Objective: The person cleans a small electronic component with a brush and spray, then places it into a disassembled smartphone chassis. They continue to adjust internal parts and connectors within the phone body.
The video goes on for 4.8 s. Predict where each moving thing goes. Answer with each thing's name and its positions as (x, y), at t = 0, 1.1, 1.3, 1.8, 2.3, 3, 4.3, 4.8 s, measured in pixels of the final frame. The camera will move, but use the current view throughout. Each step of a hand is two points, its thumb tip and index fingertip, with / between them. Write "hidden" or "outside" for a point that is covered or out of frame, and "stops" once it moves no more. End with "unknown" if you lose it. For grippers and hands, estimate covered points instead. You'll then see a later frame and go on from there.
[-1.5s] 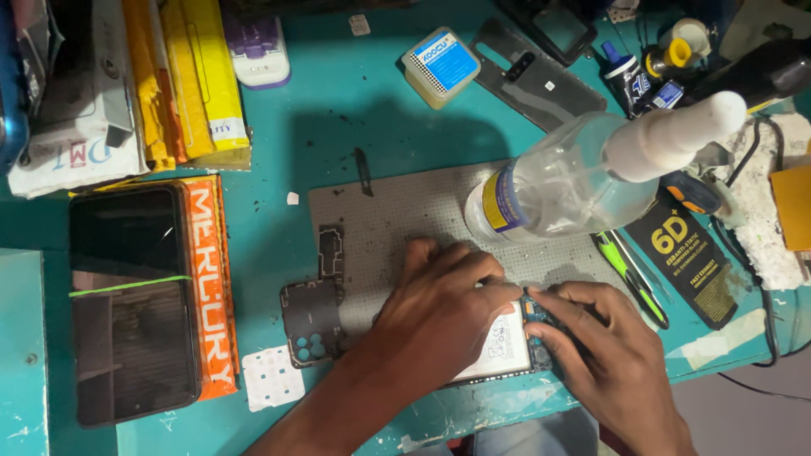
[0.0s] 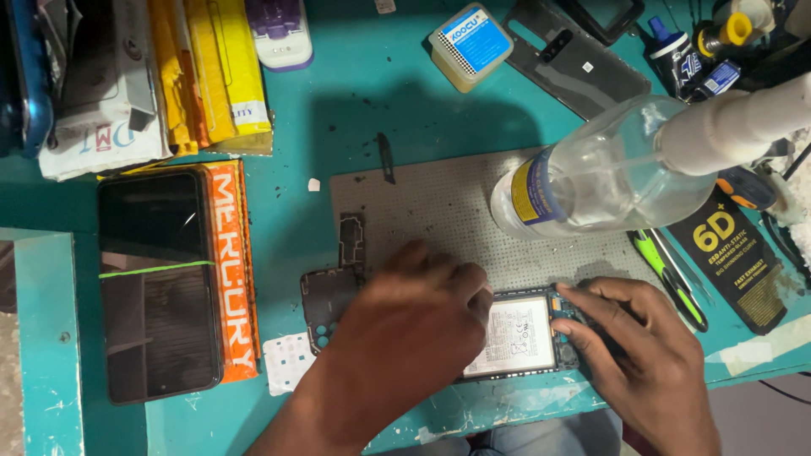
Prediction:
open smartphone chassis with white battery: (501, 334) (490, 336) (490, 335) (493, 331) (499, 331) (499, 332) (526, 333) (526, 334)
left hand: (464, 316)/(459, 316) (431, 317)/(430, 319) (432, 323)/(433, 320) (443, 343)/(433, 339) (456, 363)/(436, 354) (471, 324)/(459, 318) (510, 384)/(508, 309) (515, 393)/(530, 288)

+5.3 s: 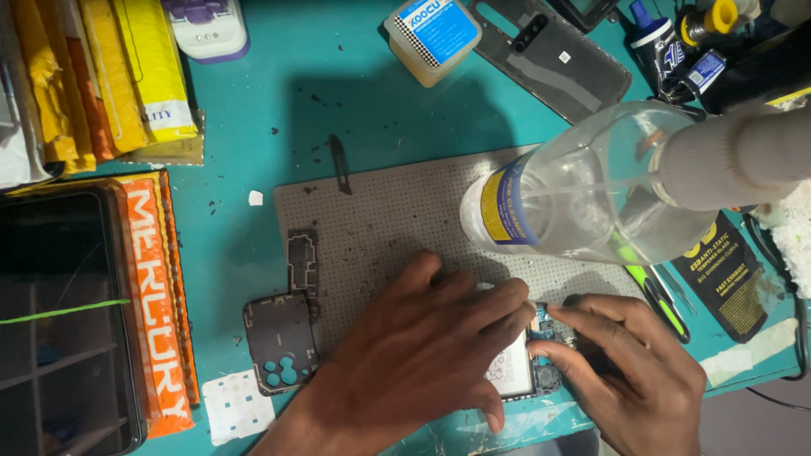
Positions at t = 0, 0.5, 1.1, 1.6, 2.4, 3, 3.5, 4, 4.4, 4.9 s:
small blue circuit board: (542, 328) (543, 329) (544, 342) (547, 342) stops
open smartphone chassis with white battery: (508, 365) (509, 366) (512, 365) (518, 365) (527, 368) (528, 370) (531, 372) (544, 370) stops
left hand: (501, 437)/(511, 313) (496, 431)/(512, 311) (500, 434)/(518, 318) (502, 411)/(519, 319) (506, 392)/(503, 340) (504, 404)/(499, 343) (506, 391)/(514, 327) (519, 383)/(505, 346) (514, 378)/(491, 355) (517, 376)/(497, 354)
right hand: (538, 350)/(560, 305) (542, 350)/(563, 309) (551, 330)/(560, 300) (559, 317)/(571, 298) (566, 323)/(571, 305) (565, 308)/(575, 298) stops

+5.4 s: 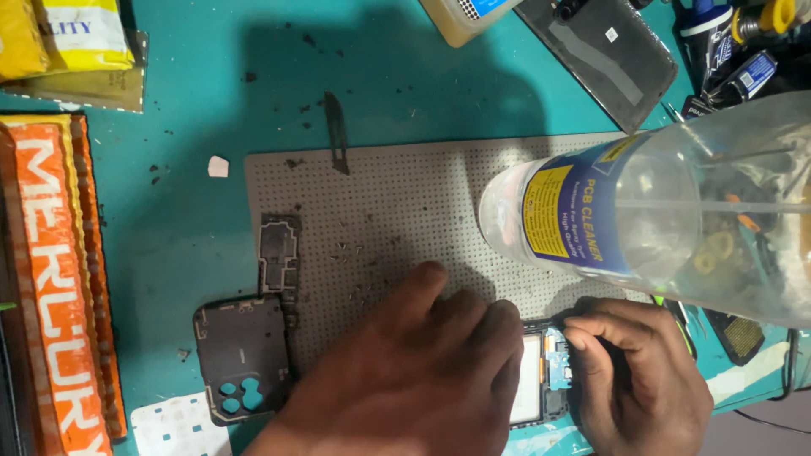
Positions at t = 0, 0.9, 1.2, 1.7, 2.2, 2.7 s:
left hand: (489, 397)/(471, 370) (481, 406)/(465, 382) (487, 402)/(470, 386) (509, 425)/(468, 404) (505, 409)/(471, 390) (500, 420)/(464, 392)
right hand: (574, 328)/(583, 320) (576, 329)/(586, 325) (577, 331)/(587, 326) (575, 331)/(584, 326) (576, 332)/(585, 324) (562, 365)/(588, 319)

